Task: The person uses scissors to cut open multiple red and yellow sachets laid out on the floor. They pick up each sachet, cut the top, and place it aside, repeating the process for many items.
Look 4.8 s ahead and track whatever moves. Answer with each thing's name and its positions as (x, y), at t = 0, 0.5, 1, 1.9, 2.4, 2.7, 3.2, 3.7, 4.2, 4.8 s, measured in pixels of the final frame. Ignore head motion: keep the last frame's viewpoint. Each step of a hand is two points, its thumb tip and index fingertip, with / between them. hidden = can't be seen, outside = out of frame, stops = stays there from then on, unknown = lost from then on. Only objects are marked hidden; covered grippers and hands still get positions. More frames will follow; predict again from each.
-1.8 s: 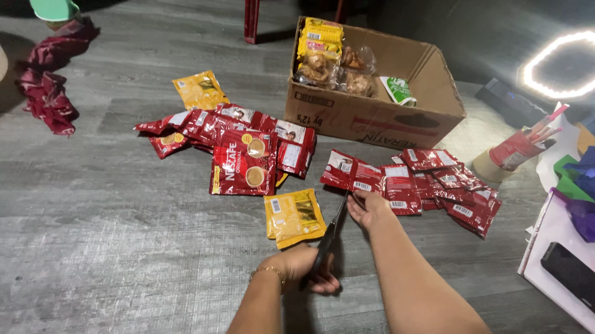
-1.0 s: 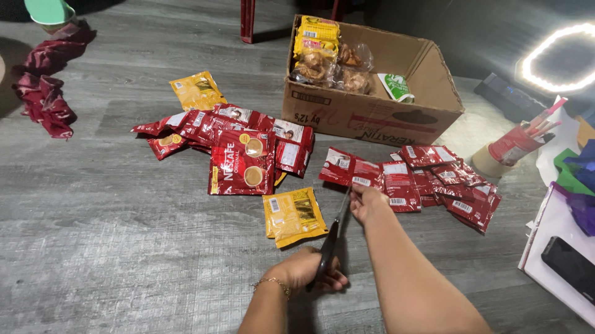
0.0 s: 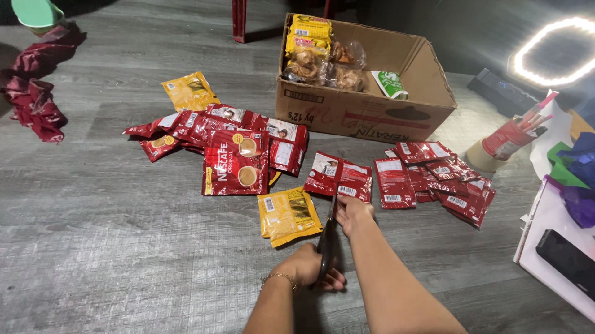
black-handled scissors: (327, 237) (327, 231) (326, 229) (330, 229) (333, 222) (330, 219) (329, 194) (289, 168) (310, 168) (221, 128)
single red sachet with barcode: (354, 181) (351, 185) (352, 191) (352, 199) (354, 199) (352, 199) (362, 188) (324, 186) (339, 173) (420, 161)
single red sachet with portrait photo: (323, 174) (318, 178) (320, 184) (317, 192) (317, 193) (314, 193) (314, 186) (311, 190) (333, 177) (412, 158)
left hand: (334, 259)/(331, 261) (334, 252)/(334, 256) (332, 254)/(330, 259) (346, 246)/(346, 251) (348, 243)/(347, 245) (338, 237)/(344, 240) (334, 212)/(329, 218) (301, 189)/(288, 192) (315, 192)/(304, 192) (239, 152)/(223, 154)
right hand: (341, 197)/(343, 195) (335, 203)/(339, 200) (336, 213)/(338, 211) (338, 221)/(340, 218) (341, 222)/(344, 220) (340, 225)/(342, 222) (351, 204)/(361, 192) (341, 205)/(365, 207) (340, 184)/(344, 185) (407, 155)/(434, 163)

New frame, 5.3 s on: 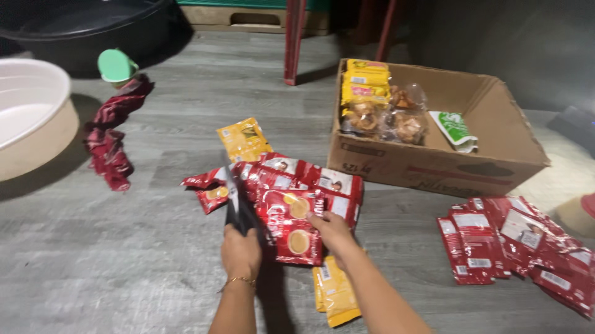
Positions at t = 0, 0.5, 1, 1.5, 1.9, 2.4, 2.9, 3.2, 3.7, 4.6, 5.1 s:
black-handled scissors: (237, 202) (294, 184) (316, 204) (326, 217) (322, 215) (332, 222) (384, 280) (379, 288) (371, 291) (380, 286) (382, 290)
long strip of red Nescafe sachets: (284, 183) (283, 181) (306, 197) (311, 208) (305, 201) (304, 190) (304, 196) (300, 191) stops
red Nescafe twin sachet: (293, 225) (352, 229) (382, 250) (395, 264) (414, 232) (406, 245) (415, 229) (415, 221) (422, 220) (421, 234) (419, 239)
left hand: (252, 228)/(232, 226) (311, 213)/(287, 212) (336, 231)/(326, 231) (341, 248)/(337, 244) (332, 250)/(312, 238) (336, 248)/(321, 246) (392, 285)/(385, 312) (381, 285)/(388, 315) (372, 291)/(374, 324) (382, 286)/(386, 325) (388, 299)/outside
right hand: (311, 217)/(317, 217) (373, 220)/(367, 220) (354, 267)/(370, 239) (371, 281)/(378, 271) (437, 235)/(429, 228) (388, 257)/(380, 255) (389, 227)/(378, 227) (394, 214)/(377, 220) (401, 217)/(392, 216) (399, 241)/(387, 238) (397, 245)/(384, 242)

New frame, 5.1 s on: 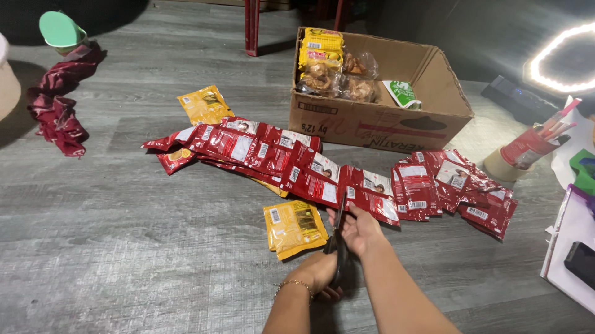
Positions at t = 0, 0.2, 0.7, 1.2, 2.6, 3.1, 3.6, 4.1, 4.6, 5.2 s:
black-handled scissors: (337, 239) (337, 245) (336, 249) (336, 247) (335, 239) (328, 247) (333, 231) (338, 224) (342, 226) (346, 216)
red Nescafe twin sachet: (369, 195) (371, 197) (370, 202) (372, 206) (379, 219) (380, 214) (376, 214) (378, 217) (381, 214) (384, 214)
left hand: (342, 246)/(342, 277) (342, 250)/(344, 274) (343, 264)/(344, 281) (342, 259)/(343, 276) (335, 251)/(335, 265) (338, 244)/(331, 261) (336, 245)/(330, 258) (340, 238)/(334, 256) (350, 231)/(339, 258) (347, 229)/(340, 247)
right hand: (352, 204)/(341, 203) (352, 206)/(341, 204) (350, 211)/(342, 212) (351, 217)/(344, 217) (361, 223)/(359, 234) (319, 198)/(322, 195) (344, 223)/(364, 201) (349, 232)/(362, 205) (351, 225)/(356, 211) (348, 187)/(340, 187)

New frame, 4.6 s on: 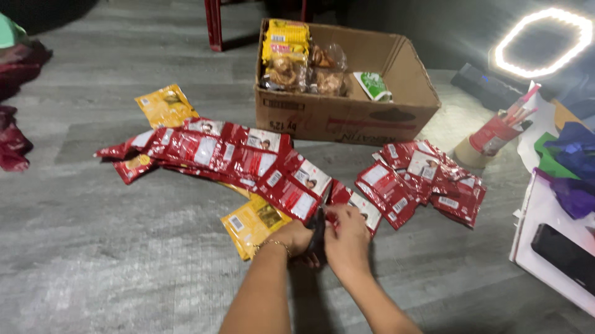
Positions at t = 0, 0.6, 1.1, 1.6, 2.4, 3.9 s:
black-handled scissors: (318, 223) (323, 211) (320, 210) (318, 207) (301, 208) (238, 196)
long strip of red Nescafe sachets: (229, 152) (234, 146) (234, 146) (228, 150) (227, 151) (204, 148)
red Nescafe twin sachet: (355, 209) (355, 210) (355, 210) (347, 213) (341, 203) (350, 189)
left hand: (326, 227)/(316, 255) (324, 225)/(318, 243) (323, 218)/(316, 237) (324, 217)/(311, 237) (303, 220)/(303, 233) (244, 196)/(250, 215)
right hand: (326, 222)/(331, 206) (314, 185)/(307, 185) (354, 195)/(340, 193) (350, 230)/(364, 240) (366, 207)/(369, 206) (355, 195)/(358, 190)

